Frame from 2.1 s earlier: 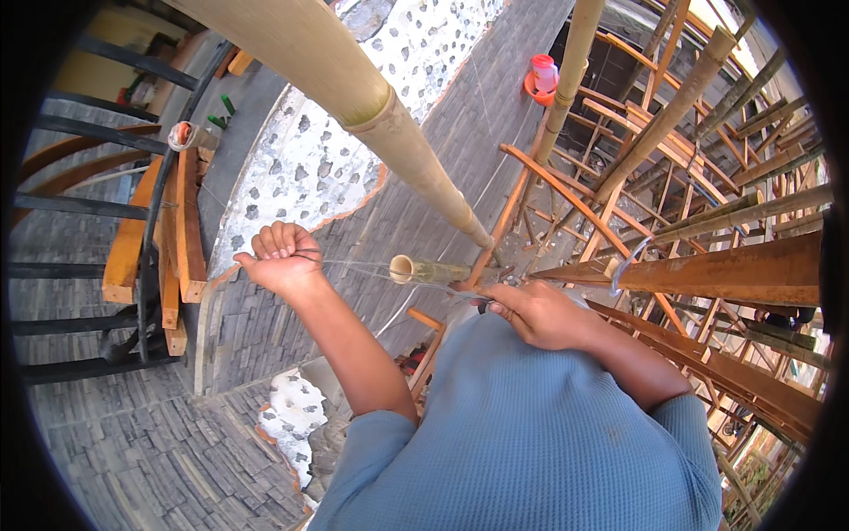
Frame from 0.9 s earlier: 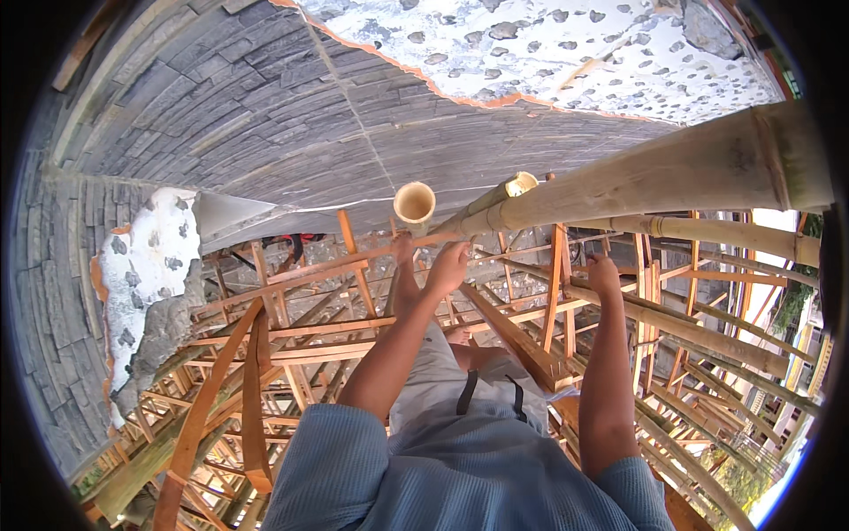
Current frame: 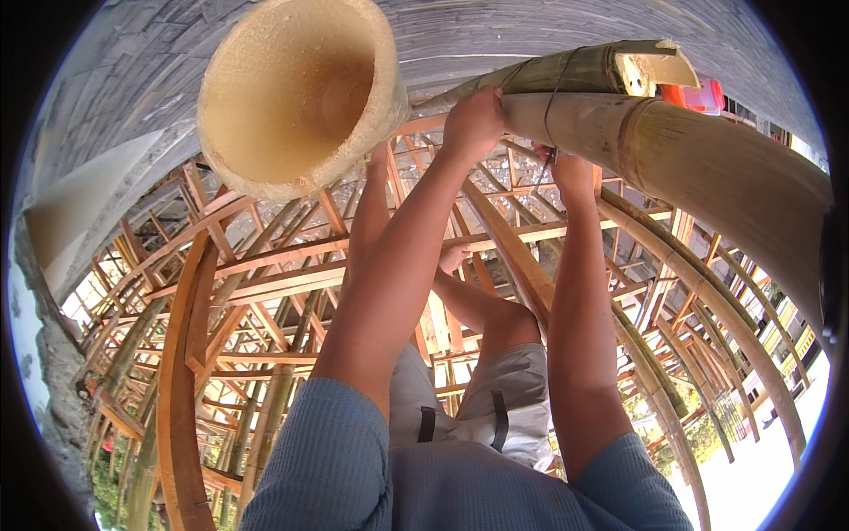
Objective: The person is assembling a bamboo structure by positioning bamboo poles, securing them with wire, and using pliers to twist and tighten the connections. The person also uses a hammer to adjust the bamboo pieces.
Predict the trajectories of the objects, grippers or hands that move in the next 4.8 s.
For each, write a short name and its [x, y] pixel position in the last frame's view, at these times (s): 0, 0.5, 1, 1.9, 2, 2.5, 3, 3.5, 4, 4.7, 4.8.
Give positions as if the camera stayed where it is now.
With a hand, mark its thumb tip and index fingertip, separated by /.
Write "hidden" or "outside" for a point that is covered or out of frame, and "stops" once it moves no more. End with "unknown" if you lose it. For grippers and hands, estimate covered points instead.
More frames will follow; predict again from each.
thin metal tie wire: [508, 80] [511, 104] stops
left hand: [500, 90]/[492, 103] [507, 124]/[503, 149] [517, 134]/[522, 156] [524, 141]/[530, 154] [522, 141]/[530, 152] [520, 146]/[532, 154] [523, 149]/[535, 155] [521, 142]/[525, 146] [517, 144]/[515, 157] stops
right hand: [554, 139]/[552, 135] [538, 140]/[528, 143] [536, 142]/[529, 141] [520, 156]/[520, 159] [522, 154]/[519, 153] [525, 155]/[523, 150] [534, 156]/[539, 154] [532, 154]/[529, 151] [545, 157]/[538, 149] [519, 165]/[523, 148] [516, 169]/[523, 147]

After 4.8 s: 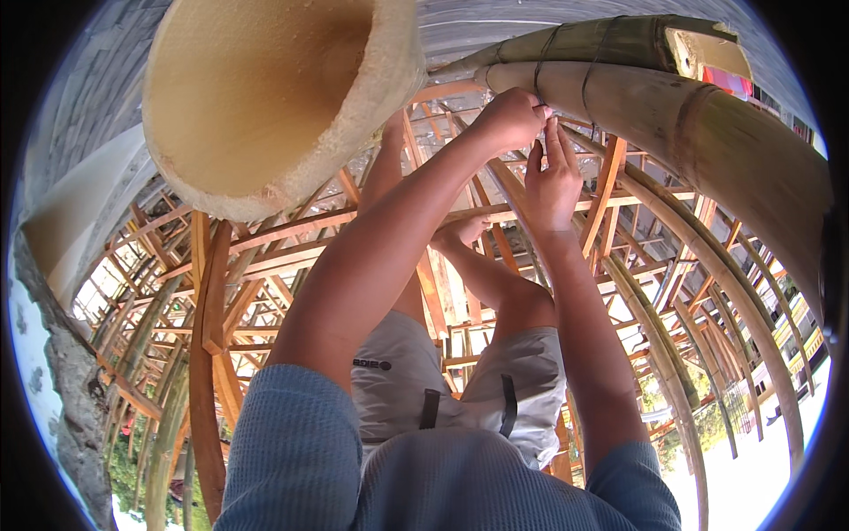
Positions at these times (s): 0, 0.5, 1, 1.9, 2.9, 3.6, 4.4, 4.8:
left hand: [546, 109]/[535, 127] [545, 108]/[534, 125] [545, 109]/[526, 126] [544, 112]/[534, 131] [548, 134]/[543, 136] [529, 119]/[533, 116] [523, 139]/[526, 133] [500, 141]/[502, 125]
right hand: [543, 140]/[550, 118] [560, 117]/[540, 111] [551, 114]/[542, 126] [554, 118]/[541, 126] [549, 117]/[543, 120] [546, 116]/[541, 114] [526, 120]/[548, 121] [566, 167]/[569, 154]

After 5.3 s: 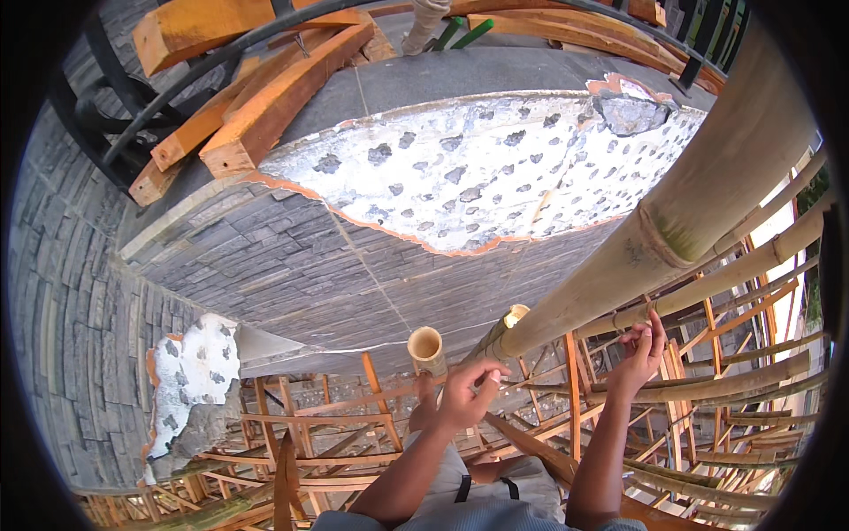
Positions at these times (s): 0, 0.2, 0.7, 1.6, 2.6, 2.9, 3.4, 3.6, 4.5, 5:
green-handled pliers: [458, 36] [458, 36] [465, 72] [487, 217] [550, 460] [518, 435] [508, 390] [502, 390] stops
left hand: [497, 378]/[504, 378] [485, 195]/[493, 190] [479, 42]/[478, 33] [441, 379]/[451, 347] [439, 329]/[431, 322] [439, 332]/[431, 326] [440, 326]/[431, 319] [438, 324]/[427, 317] [484, 367]/[484, 361] [491, 362]/[491, 361]
right hand: [647, 332]/[650, 315] [667, 331]/[665, 312] [577, 430]/[567, 422] [599, 440]/[570, 431] [546, 471]/[542, 451] [516, 444]/[510, 428] [507, 403]/[509, 386] [502, 401]/[503, 382] [501, 402]/[496, 380] [498, 402]/[496, 383]

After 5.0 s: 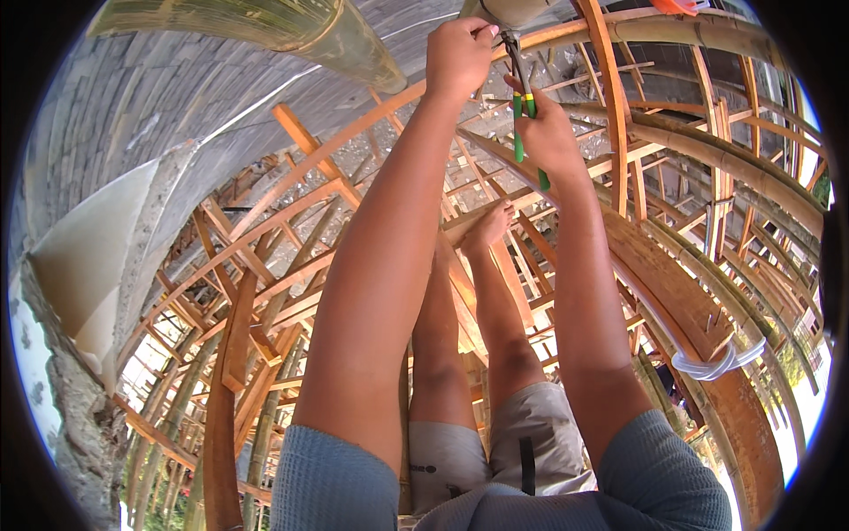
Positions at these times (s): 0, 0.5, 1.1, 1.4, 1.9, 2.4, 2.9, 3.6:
green-handled pliers: [523, 100] [513, 101] [497, 108] [499, 110] [504, 113] [501, 110] [506, 110] [540, 105]
left hand: [493, 30]/[491, 32] [502, 54]/[499, 38] [524, 54]/[496, 52] outside unknown
right hand: [524, 120]/[511, 78] [512, 122]/[508, 96] [476, 111]/[490, 113] [481, 112]/[498, 114] [490, 129]/[512, 124] [491, 130]/[482, 116] [518, 132]/[496, 122] [507, 133]/[540, 132]

